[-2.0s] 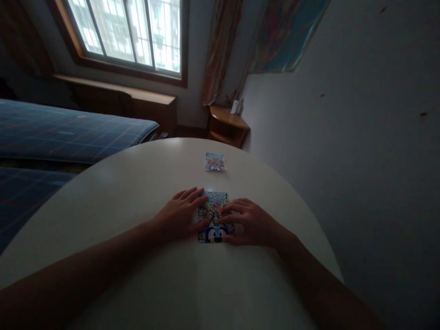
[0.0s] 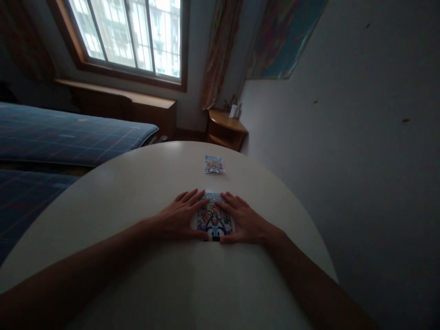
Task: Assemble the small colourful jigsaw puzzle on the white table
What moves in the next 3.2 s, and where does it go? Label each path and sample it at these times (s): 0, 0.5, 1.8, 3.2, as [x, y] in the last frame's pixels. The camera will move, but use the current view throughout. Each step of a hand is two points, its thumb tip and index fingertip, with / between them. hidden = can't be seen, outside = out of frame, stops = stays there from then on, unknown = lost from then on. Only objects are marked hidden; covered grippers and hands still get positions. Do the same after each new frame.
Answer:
small colourful jigsaw puzzle: [214, 217] [214, 217] [214, 217] [246, 173]

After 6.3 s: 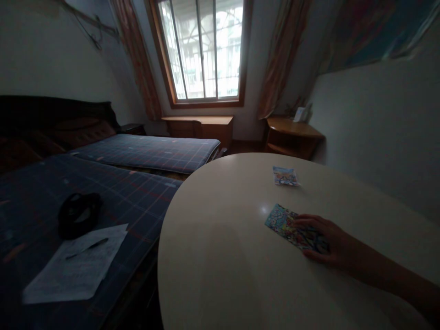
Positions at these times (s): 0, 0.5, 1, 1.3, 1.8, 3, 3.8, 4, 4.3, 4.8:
small colourful jigsaw puzzle: [296, 229] [281, 229] [284, 233] [295, 232] [290, 240] [290, 235] [295, 229] [293, 230] stops
right hand: [304, 247]/[293, 223] [286, 244]/[278, 218] [294, 228]/[289, 215] [303, 223]/[299, 212] [300, 226]/[297, 215] [297, 221]/[297, 219] [302, 214]/[301, 202] [298, 221]/[302, 202] [293, 226]/[292, 208] [299, 218]/[294, 217]

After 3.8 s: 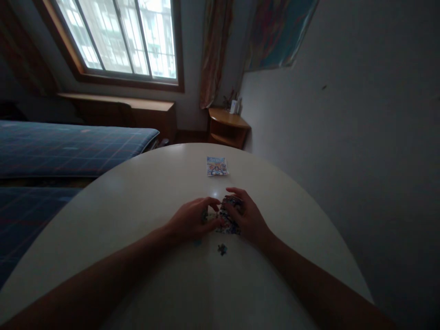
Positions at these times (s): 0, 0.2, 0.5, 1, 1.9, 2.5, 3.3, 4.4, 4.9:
left hand: [219, 220]/[219, 208] [218, 221]/[217, 218] [215, 212]/[214, 213] [211, 211]/[216, 206] [213, 207]/[210, 213] [219, 225]/[221, 208] [211, 208]/[213, 205] [211, 207]/[210, 202] [215, 207]/[209, 209]
right hand: [226, 204]/[226, 191] [222, 213]/[225, 191] [219, 219]/[219, 199] [224, 208]/[221, 207] [225, 205]/[220, 206] [225, 207]/[220, 207] [232, 205]/[221, 198] [226, 253]/[217, 206] [218, 221]/[219, 215]

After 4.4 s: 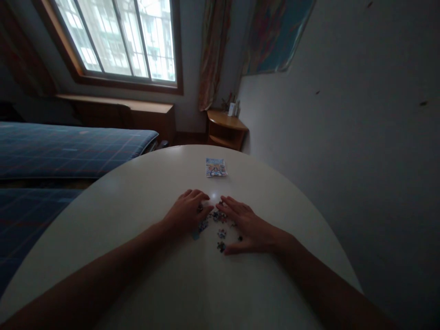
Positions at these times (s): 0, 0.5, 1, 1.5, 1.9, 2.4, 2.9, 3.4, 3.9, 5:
left hand: [211, 206]/[209, 202] [214, 207]/[209, 209] [216, 211]/[211, 212] [208, 194]/[207, 202] [199, 187]/[205, 193] [212, 217]/[217, 207] [207, 205]/[211, 204] [208, 204]/[214, 198] [217, 216]/[221, 193] [199, 231]/[206, 213]
right hand: [224, 251]/[216, 206] [217, 220]/[218, 214] [218, 216]/[219, 215] [212, 220]/[212, 211] [204, 227]/[200, 218] [226, 212]/[220, 206] [225, 206]/[221, 202] [228, 227]/[225, 201] [219, 220]/[214, 207] [236, 230]/[232, 211]

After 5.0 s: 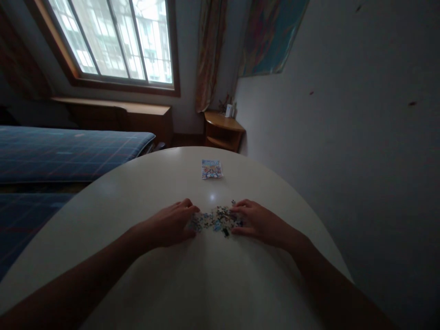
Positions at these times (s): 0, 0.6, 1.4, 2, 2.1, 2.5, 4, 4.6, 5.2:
small colourful jigsaw puzzle: [217, 220] [215, 221] [211, 218] [207, 207] [206, 207] [207, 208] [201, 212] [205, 212] [210, 215]
left hand: [195, 233]/[202, 215] [198, 224]/[210, 220] [205, 215]/[211, 211] [204, 202]/[207, 201] [202, 199]/[203, 198] [201, 196]/[203, 196] [200, 190]/[200, 193] [197, 198]/[197, 197] [217, 221]/[215, 213]
right hand: [232, 232]/[228, 213] [220, 225]/[218, 205] [219, 220]/[214, 208] [210, 210]/[209, 201] [210, 208]/[210, 204] [217, 200]/[216, 205] [198, 240]/[202, 206] [221, 196]/[219, 195] [224, 193]/[214, 191]

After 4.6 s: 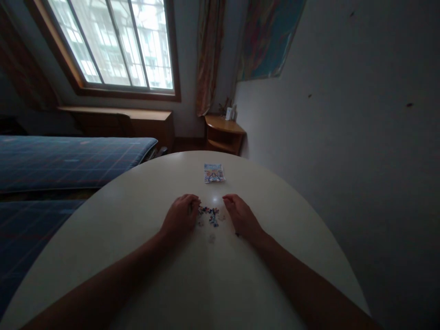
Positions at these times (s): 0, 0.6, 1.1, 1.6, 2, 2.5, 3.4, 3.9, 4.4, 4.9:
small colourful jigsaw puzzle: [209, 216] [213, 219] [194, 216] [165, 207] [164, 193] [168, 190] [160, 194] [160, 194] [160, 194] [165, 192]
left hand: [201, 203]/[201, 202] [221, 225]/[219, 217] [195, 187]/[195, 200] [147, 170]/[168, 180] [158, 173]/[169, 174] [174, 188]/[174, 188] [205, 211]/[208, 197] [204, 211]/[207, 196] [196, 202]/[198, 191] [179, 192]/[176, 183]
right hand: [224, 200]/[222, 200] [227, 197]/[217, 196] [192, 244]/[210, 206] [158, 213]/[164, 199] [164, 184]/[161, 180] [231, 192]/[227, 191] [212, 213]/[214, 194] stops

